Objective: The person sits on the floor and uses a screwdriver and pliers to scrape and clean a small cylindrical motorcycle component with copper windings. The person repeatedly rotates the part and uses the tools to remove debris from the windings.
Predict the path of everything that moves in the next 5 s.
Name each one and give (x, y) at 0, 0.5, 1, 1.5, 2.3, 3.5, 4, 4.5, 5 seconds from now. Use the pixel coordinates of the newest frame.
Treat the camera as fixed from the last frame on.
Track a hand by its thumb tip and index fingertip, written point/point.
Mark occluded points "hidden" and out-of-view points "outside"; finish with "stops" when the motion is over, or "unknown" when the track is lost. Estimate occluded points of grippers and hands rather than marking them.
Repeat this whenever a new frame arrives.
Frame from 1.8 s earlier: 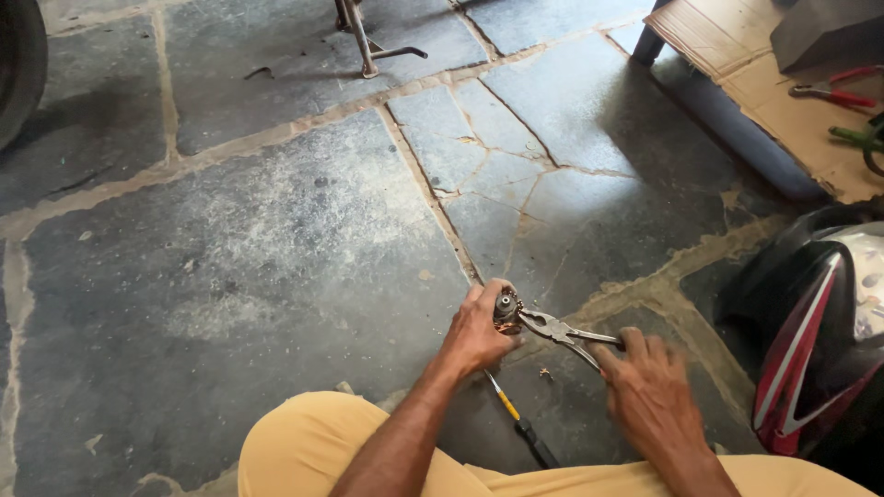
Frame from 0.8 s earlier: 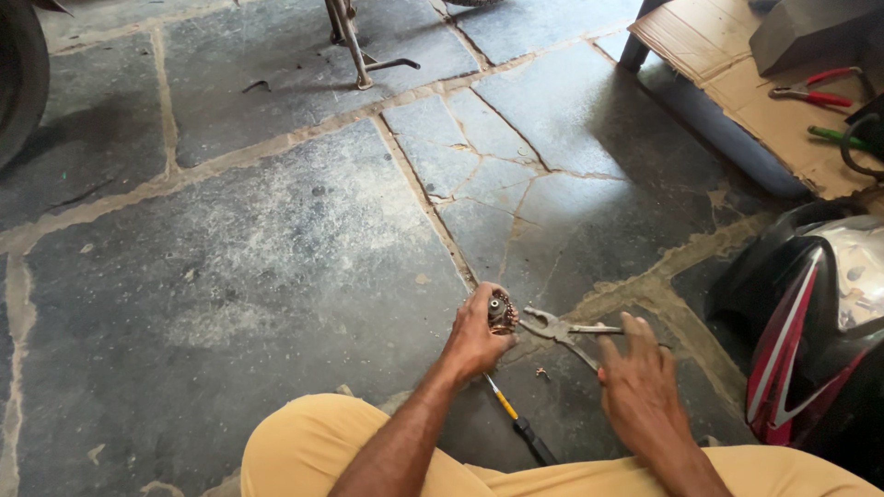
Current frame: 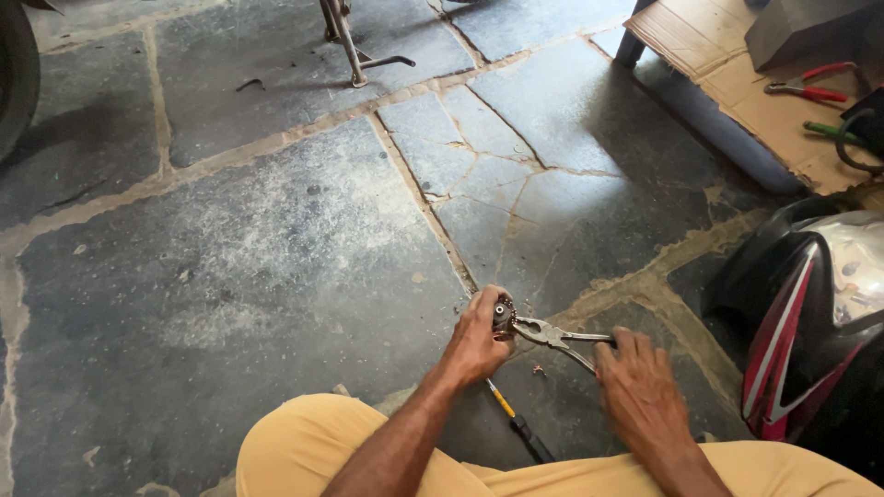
cylindrical armature with copper windings: (503, 318) (495, 310) (502, 312) (492, 301) (489, 310) (504, 330) (507, 333) (498, 325) (510, 330)
metal pliers with one red handle: (562, 340) (561, 332) (594, 352) stops
yellow and black screwdriver: (515, 418) (515, 418) (515, 418) (535, 389) (540, 356) (560, 379) (558, 387) (552, 377) (550, 384)
left hand: (506, 335)/(505, 299) (508, 331)/(494, 293) (513, 330)/(499, 289) (517, 326)/(491, 282) (507, 331)/(492, 288) (509, 350)/(509, 307) (512, 353)/(512, 310) (512, 345)/(502, 300) (516, 351)/(514, 307)
right hand: (602, 368)/(603, 345) (595, 366)/(600, 349) (538, 396)/(561, 378) (550, 403)/(547, 383) (548, 380)/(539, 344) (565, 387)/(564, 367) (556, 397)/(556, 379) (547, 387)/(552, 368) (554, 389)/(557, 386)

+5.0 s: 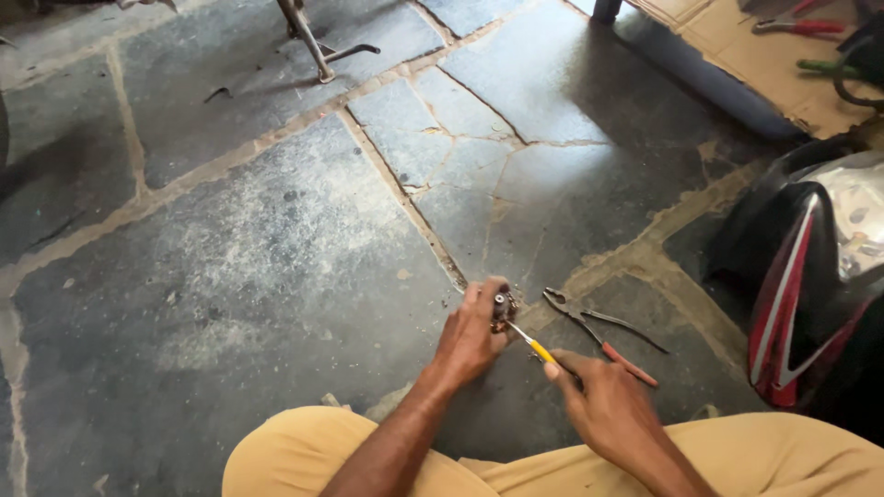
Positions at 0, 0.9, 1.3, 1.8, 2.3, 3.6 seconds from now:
cylindrical armature with copper windings: (503, 309) (489, 305) (483, 307) (472, 307) (468, 300) (480, 307)
yellow and black screwdriver: (550, 360) (528, 355) (520, 353) (499, 358) (502, 357) (522, 331)
left hand: (511, 330)/(505, 286) (516, 321)/(486, 279) (510, 322)/(482, 287) (502, 316)/(469, 293) (495, 313)/(462, 291) (499, 319)/(481, 288)
right hand: (551, 366)/(555, 362) (523, 362)/(534, 368) (518, 371)/(532, 374) (494, 372)/(503, 376) (503, 339)/(476, 354) (523, 333)/(526, 354)

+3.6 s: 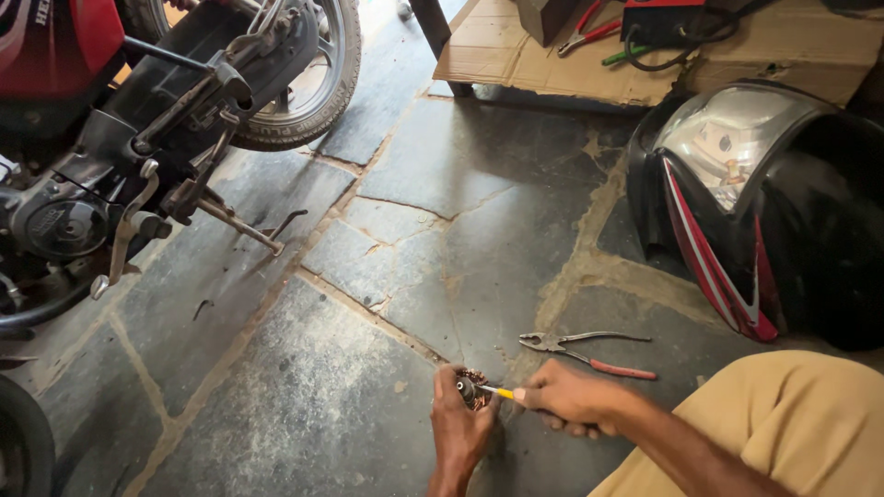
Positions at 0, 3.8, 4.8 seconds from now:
cylindrical armature with copper windings: (472, 389) (449, 362) (465, 381)
metal pliers with one red handle: (577, 351) hidden (520, 371)
yellow and black screwdriver: (514, 396) hidden (505, 463)
left hand: (495, 392)/(465, 371) (481, 353)/(445, 319) (491, 392)/(456, 358)
right hand: (516, 397)/(530, 415) (560, 327)/(547, 299) (567, 382)/(534, 358)

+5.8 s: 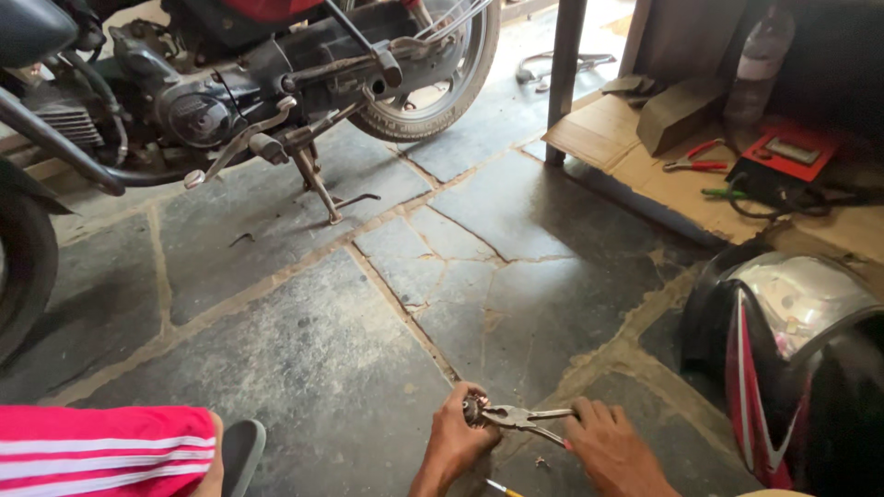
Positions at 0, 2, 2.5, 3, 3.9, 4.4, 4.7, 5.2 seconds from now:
metal pliers with one red handle: (528, 420) (500, 417) hidden hidden (527, 427) (540, 419) (549, 413) (562, 404)
right hand: (566, 447)/(570, 423) (553, 421)/(528, 381) unknown

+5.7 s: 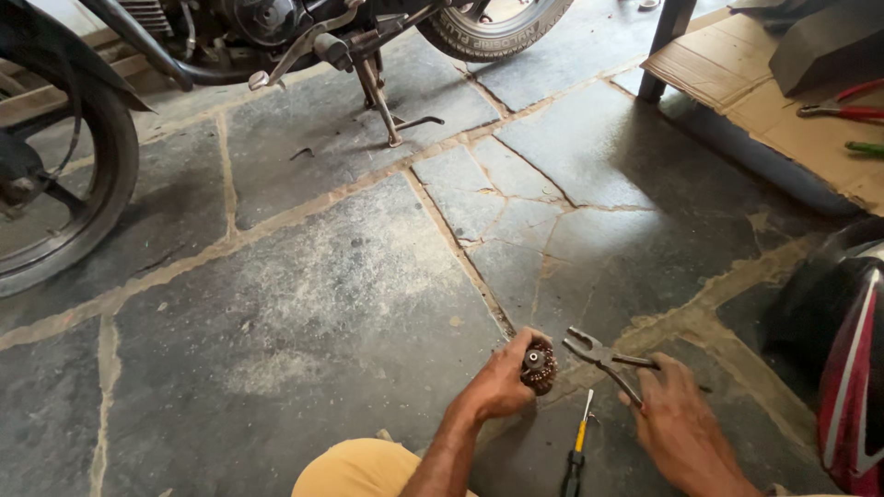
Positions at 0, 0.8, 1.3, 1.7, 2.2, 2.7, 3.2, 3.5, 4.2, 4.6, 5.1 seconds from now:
cylindrical armature with copper windings: (537, 366) (535, 364) (536, 357) (539, 360) (540, 365) (540, 353) (550, 353) (552, 352) (556, 349) (556, 350) (549, 348)
metal pliers with one red handle: (613, 364) (602, 380) (592, 383) (589, 389) (589, 403) (618, 394) (626, 391) (630, 389) (638, 387) (618, 400) (618, 400)
yellow and black screwdriver: (577, 447) (577, 447) (577, 447) (577, 447) (577, 447) (577, 447) (577, 447) (577, 447) (577, 447) (577, 447) (606, 399)
left hand: (537, 390)/(549, 347) (544, 379)/(551, 343) (557, 386)/(547, 340) (550, 376)/(545, 340) (552, 385)/(546, 346) (561, 377)/(545, 338) (578, 373)/(570, 321) unknown
right hand: (628, 401)/(642, 369) (643, 419)/(643, 391) (639, 413)/(640, 395) (635, 435)/(626, 386) (632, 433)/(621, 384) (671, 442)/(654, 367) (650, 397)/(661, 388) (539, 381)/(545, 381) (655, 419)/(669, 404) (585, 458)/(602, 412) (623, 421)/(636, 375)

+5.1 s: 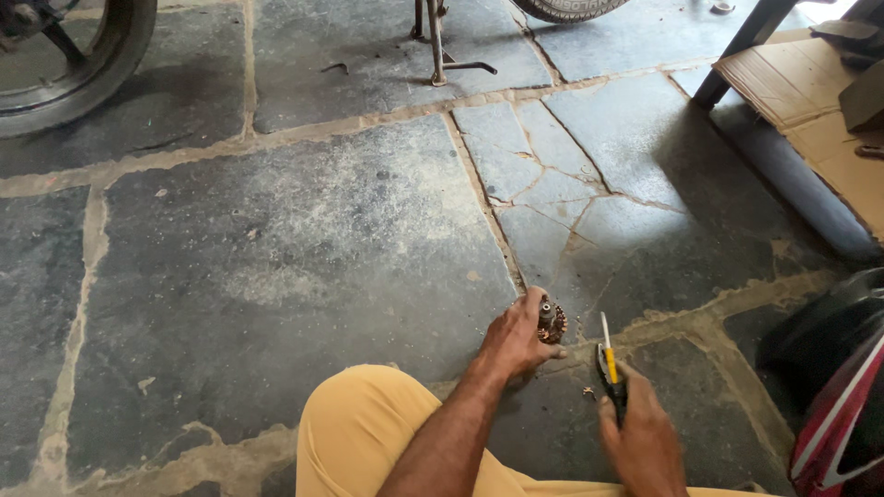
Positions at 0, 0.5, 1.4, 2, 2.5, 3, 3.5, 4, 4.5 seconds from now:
cylindrical armature with copper windings: (550, 322) (563, 333) (567, 331) (546, 324) (549, 325) (548, 320) (538, 316) (526, 309) (523, 307)
yellow and black screwdriver: (613, 377) (603, 369) (664, 343) (623, 367) (608, 365) (588, 379) (591, 357) (608, 355) (613, 364)
left hand: (565, 357)/(542, 299) (567, 358)/(555, 310) (574, 359)/(561, 300) (560, 357)/(549, 308) (564, 353)/(551, 309) (564, 347)/(542, 306) (557, 345)/(539, 299) (551, 338)/(522, 298) (549, 334)/(521, 292)
right hand: (605, 403)/(628, 364) (570, 367)/(584, 351) (645, 370)/(650, 356) (597, 417)/(599, 378) (590, 422)/(586, 378) (579, 403)/(573, 393) (575, 410)/(569, 367) (583, 403)/(583, 367) (591, 412)/(588, 363)

